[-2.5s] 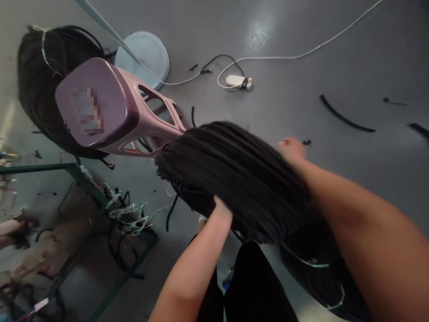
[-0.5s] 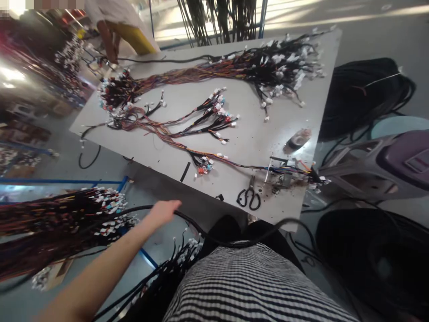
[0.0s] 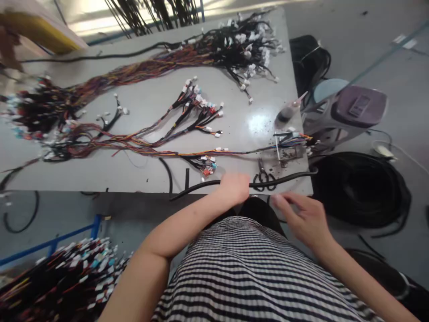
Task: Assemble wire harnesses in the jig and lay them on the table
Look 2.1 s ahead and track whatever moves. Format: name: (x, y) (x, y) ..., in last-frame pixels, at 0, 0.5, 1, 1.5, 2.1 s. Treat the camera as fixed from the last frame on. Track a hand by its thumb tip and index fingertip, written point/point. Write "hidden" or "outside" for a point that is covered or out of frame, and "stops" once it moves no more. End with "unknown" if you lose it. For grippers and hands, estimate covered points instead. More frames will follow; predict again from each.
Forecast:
length of black sleeve tubing: (255, 185) (248, 195) (266, 193) (319, 156) (308, 144)
left hand: (248, 187)/(248, 185) (190, 179)/(194, 180) (251, 186)/(255, 178) (267, 144)/(267, 147) (271, 145)/(271, 148)
right hand: (264, 196)/(263, 201) (343, 239)/(352, 251) (271, 198)/(265, 191) (317, 157)/(314, 157) (307, 146)/(300, 146)

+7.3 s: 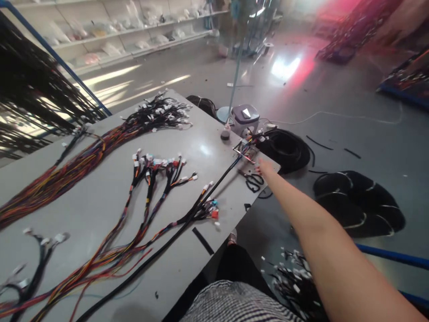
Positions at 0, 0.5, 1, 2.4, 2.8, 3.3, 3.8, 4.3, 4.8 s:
multicolored wire harness with connectors: hidden (182, 225) (181, 222) (186, 211) (191, 202) (199, 192) (197, 194) (194, 200) (194, 202)
metal hex key: hidden (261, 180) (234, 185) stops

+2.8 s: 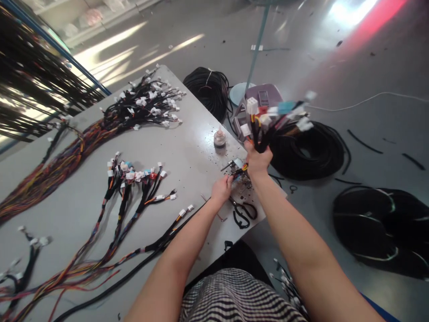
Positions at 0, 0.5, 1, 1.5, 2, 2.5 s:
multicolored wire harness with connectors: (137, 267) (143, 264) (141, 265) (136, 273) (134, 278) (137, 276)
black scissors: (242, 211) (242, 211) (242, 211) (242, 211) (239, 211) (246, 219)
left hand: (231, 177)/(231, 184) (231, 176)/(229, 188) (230, 172)/(228, 186) (230, 176)/(230, 187) (229, 170)/(227, 186) (223, 172)/(225, 189)
right hand: (247, 142)/(252, 144) (238, 143)/(240, 147) (246, 152)/(242, 163) (242, 167)/(247, 160) (242, 215)/(244, 210) (239, 212)/(240, 225)

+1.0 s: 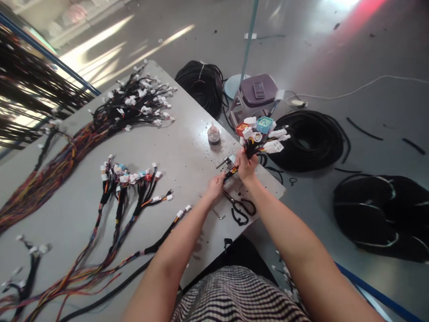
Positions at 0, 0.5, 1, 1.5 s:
multicolored wire harness with connectors: (137, 272) (133, 280) stops
black scissors: (240, 208) (240, 208) (238, 209) (245, 217)
right hand: (240, 148)/(237, 160) (237, 165)/(242, 156) (241, 213)/(242, 207) (237, 210)/(239, 223)

